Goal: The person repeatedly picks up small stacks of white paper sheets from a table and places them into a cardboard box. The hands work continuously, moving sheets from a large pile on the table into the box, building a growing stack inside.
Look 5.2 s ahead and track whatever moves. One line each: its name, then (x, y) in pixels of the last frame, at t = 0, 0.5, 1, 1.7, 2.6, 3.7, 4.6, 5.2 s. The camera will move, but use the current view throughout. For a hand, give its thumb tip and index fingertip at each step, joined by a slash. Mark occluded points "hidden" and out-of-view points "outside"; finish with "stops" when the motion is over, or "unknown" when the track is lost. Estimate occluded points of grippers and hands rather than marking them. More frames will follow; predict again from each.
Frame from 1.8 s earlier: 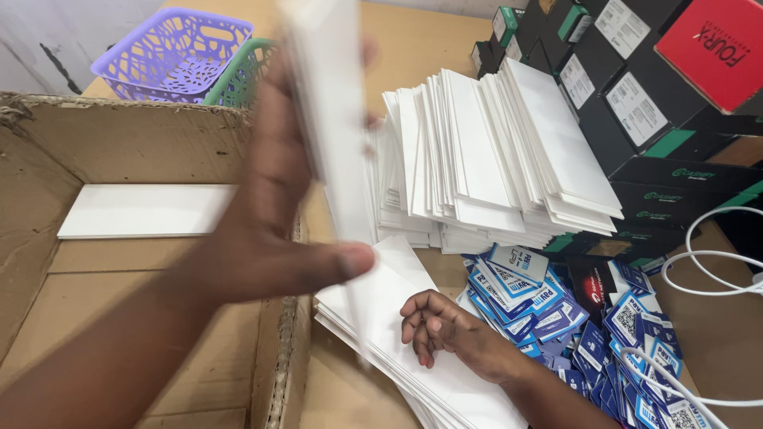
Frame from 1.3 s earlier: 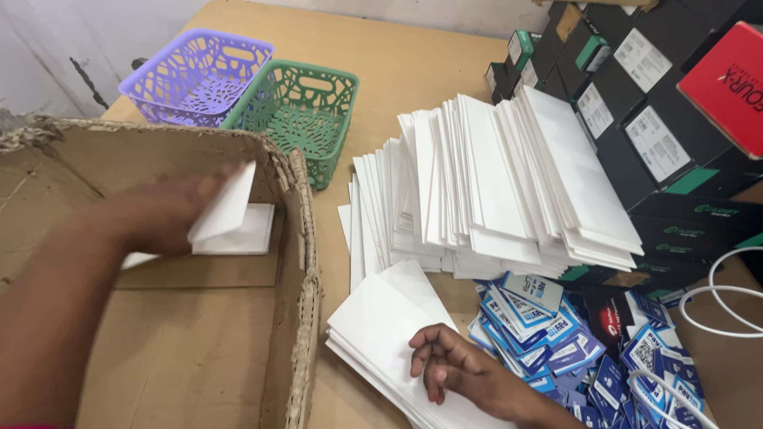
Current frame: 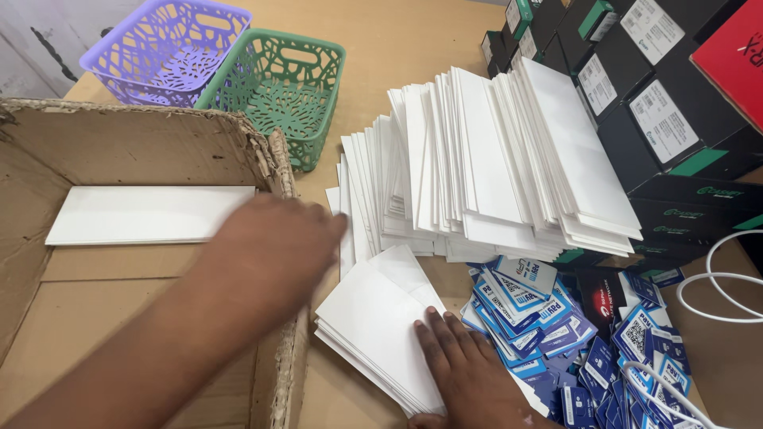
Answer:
small stack of white sheets: (403, 336) (417, 344) (431, 333) (434, 321) (454, 330) (420, 290) (148, 161) (143, 220)
left hand: (326, 262)/(326, 242) (344, 329)/(379, 276) (330, 345)/(376, 280) (320, 344)/(378, 278) (427, 305)/(367, 182) (399, 334)/(422, 239) (173, 219)/(164, 83) (168, 253)/(214, 192)
right hand: (414, 424)/(425, 323) (430, 407)/(446, 304) (437, 383)/(455, 292) (439, 375)/(458, 273) (488, 335)/(498, 294) (448, 354)/(422, 293) (426, 365)/(396, 332) (425, 367)/(397, 334)

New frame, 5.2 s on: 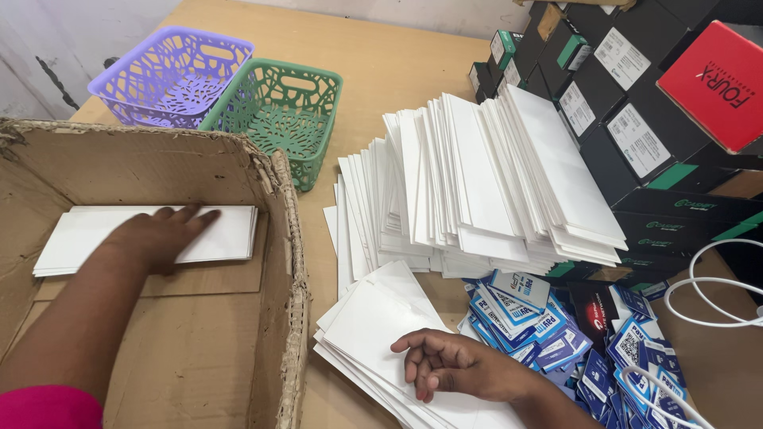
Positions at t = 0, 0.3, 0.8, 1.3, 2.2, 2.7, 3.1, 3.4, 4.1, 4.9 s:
small stack of white sheets: (405, 348) (405, 348) (405, 348) (405, 348) (431, 350) (434, 330) (489, 316) (599, 342) (419, 284) (168, 113)
left hand: (168, 272)/(216, 212) (132, 251)/(184, 213) (148, 247)/(175, 209) (294, 271)/(301, 267) (334, 364)/(369, 287) (420, 355)/(412, 242) (444, 373)/(389, 235) (451, 378)/(413, 239) (443, 384)/(418, 226) (200, 195)/(191, 90)
right hand: (423, 383)/(395, 351) (423, 383)/(396, 352) (422, 388)/(400, 349) (413, 425)/(427, 327) (427, 400)/(450, 302) (438, 391)/(461, 289) (498, 383)/(511, 275) (530, 405)/(550, 280) (422, 399)/(440, 285) (406, 411)/(396, 336)

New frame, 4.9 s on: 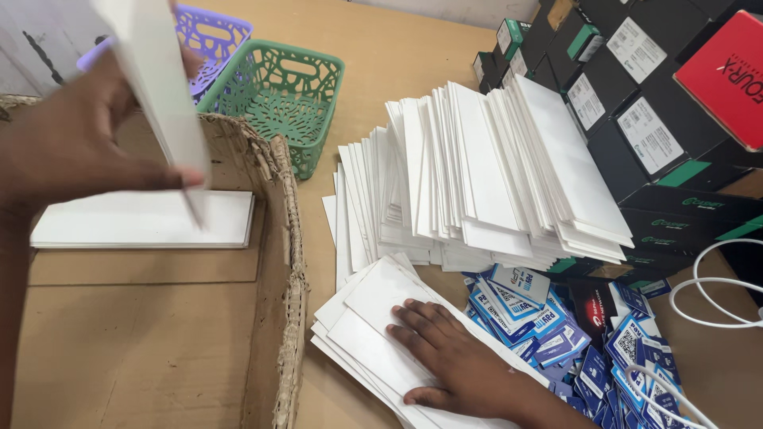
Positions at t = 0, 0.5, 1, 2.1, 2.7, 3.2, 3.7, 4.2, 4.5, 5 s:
small stack of white sheets: (161, 95) (142, 226) (146, 223) (140, 225) stops
small stack of white sheets: (427, 336) (427, 336) (427, 336) (422, 343) (438, 343) (442, 344) (425, 349) (444, 326) (468, 291) (511, 279)
left hand: (195, 182)/(186, 73) (120, 253)/(150, 199) (121, 256)/(110, 216) (361, 385)/(392, 300) (355, 360)/(363, 291) outside/(352, 342) (330, 417)/(370, 316) (327, 385)/(348, 315) (360, 366)/(376, 282) (458, 360)/(461, 256)
right hand: (404, 403)/(394, 329) (401, 406)/(391, 330) (402, 406)/(394, 331) (411, 393)/(430, 302) (426, 382)/(452, 296) (430, 376)/(456, 295) (420, 411)/(445, 318) (459, 398)/(468, 313) (492, 390)/(533, 302) (442, 365)/(503, 288)

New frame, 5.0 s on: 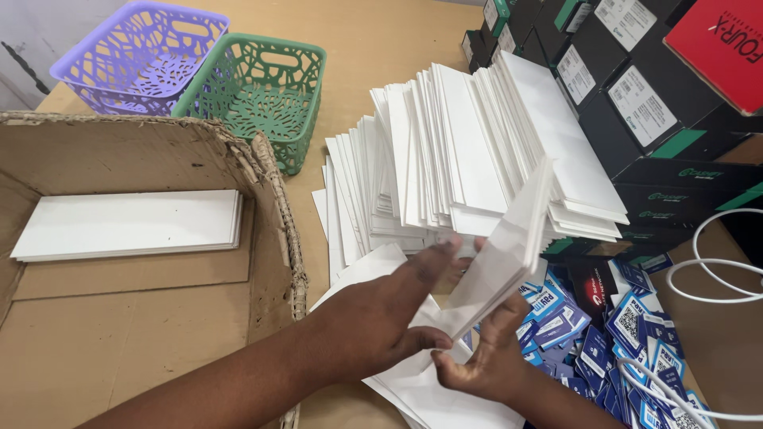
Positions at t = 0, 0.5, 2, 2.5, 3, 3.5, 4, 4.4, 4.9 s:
small stack of white sheets: (501, 260) (438, 267) (69, 221) (127, 257) (90, 232) (111, 225) (124, 221) (121, 229) (121, 229)
small stack of white sheets: hidden hidden (377, 324) (377, 324) (377, 324) (377, 324) (377, 324) (377, 324) (397, 332)
left hand: (447, 343)/(447, 239) (436, 380)/(419, 207) (109, 229)/(95, 90) (163, 285)/(220, 182) (151, 262)/(213, 208) (142, 235)/(189, 194) (134, 230)/(170, 198) (227, 176)/(230, 168) (334, 341)/(347, 285)
right hand: (434, 348)/(493, 269) (429, 376)/(450, 294) (394, 343)/(393, 303) (394, 329)/(390, 294) (392, 355)/(390, 309) (411, 374)/(389, 310) (399, 380)/(390, 311) (414, 366)/(391, 320) (411, 420)/(416, 312)

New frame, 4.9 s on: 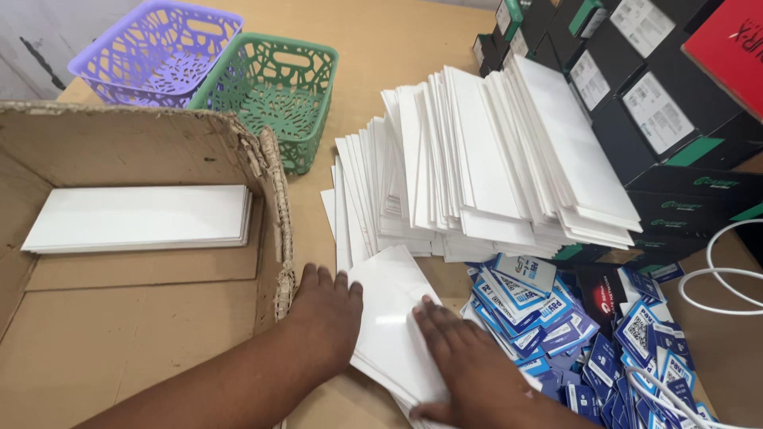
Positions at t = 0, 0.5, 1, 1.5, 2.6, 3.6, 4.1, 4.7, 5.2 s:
small stack of white sheets: (405, 328) (427, 316) (429, 307) (441, 286) (416, 292) (132, 226) (130, 217) (138, 214) (138, 214)
left hand: (342, 335)/(356, 279) (341, 334)/(363, 272) (343, 338)/(373, 258) (453, 370)/(405, 236) (434, 354)/(438, 233) (142, 256)/(177, 190) (150, 250)/(171, 194) (165, 228)/(170, 176) (370, 228)/(372, 191)
right hand: (417, 416)/(423, 308) (434, 370)/(444, 276) (443, 363)/(450, 272) (458, 365)/(479, 266) (418, 380)/(433, 274) (400, 396)/(393, 327) (400, 399)/(392, 328) (409, 378)/(434, 282) (413, 411)/(424, 320)

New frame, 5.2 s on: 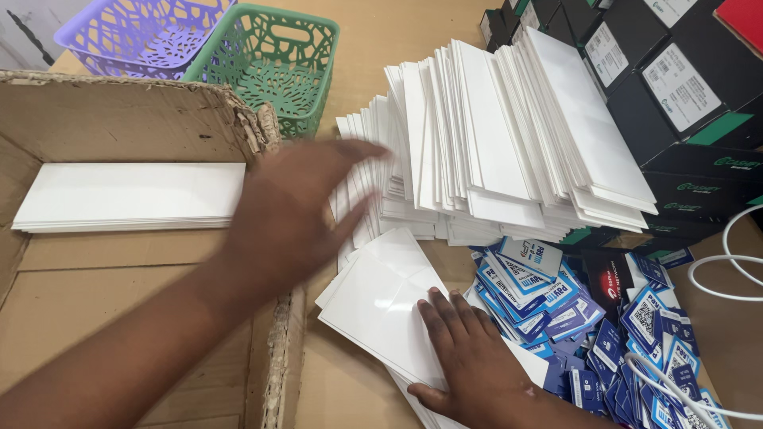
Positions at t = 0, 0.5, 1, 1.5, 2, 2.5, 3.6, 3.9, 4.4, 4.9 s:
small stack of white sheets: (411, 322) (417, 317) (411, 317) (411, 313) (410, 311) (413, 310) (410, 307) (411, 308) (410, 315) (397, 297)
left hand: (372, 200)/(374, 160) (360, 302)/(372, 269) (343, 332)/(359, 276) (344, 335)/(359, 274) (345, 333)/(360, 274) (347, 330)/(360, 275) (348, 320)/(371, 256) (336, 321)/(374, 254) (342, 326)/(384, 253) (409, 372)/(432, 304)
right hand: (414, 392)/(426, 302) (415, 400)/(427, 300) (421, 401)/(431, 298) (424, 397)/(429, 301) (423, 397)/(429, 300) (425, 394)/(428, 297) (424, 390)/(434, 293) (427, 393)/(434, 293) (423, 399)/(437, 297) (420, 408)/(424, 314)

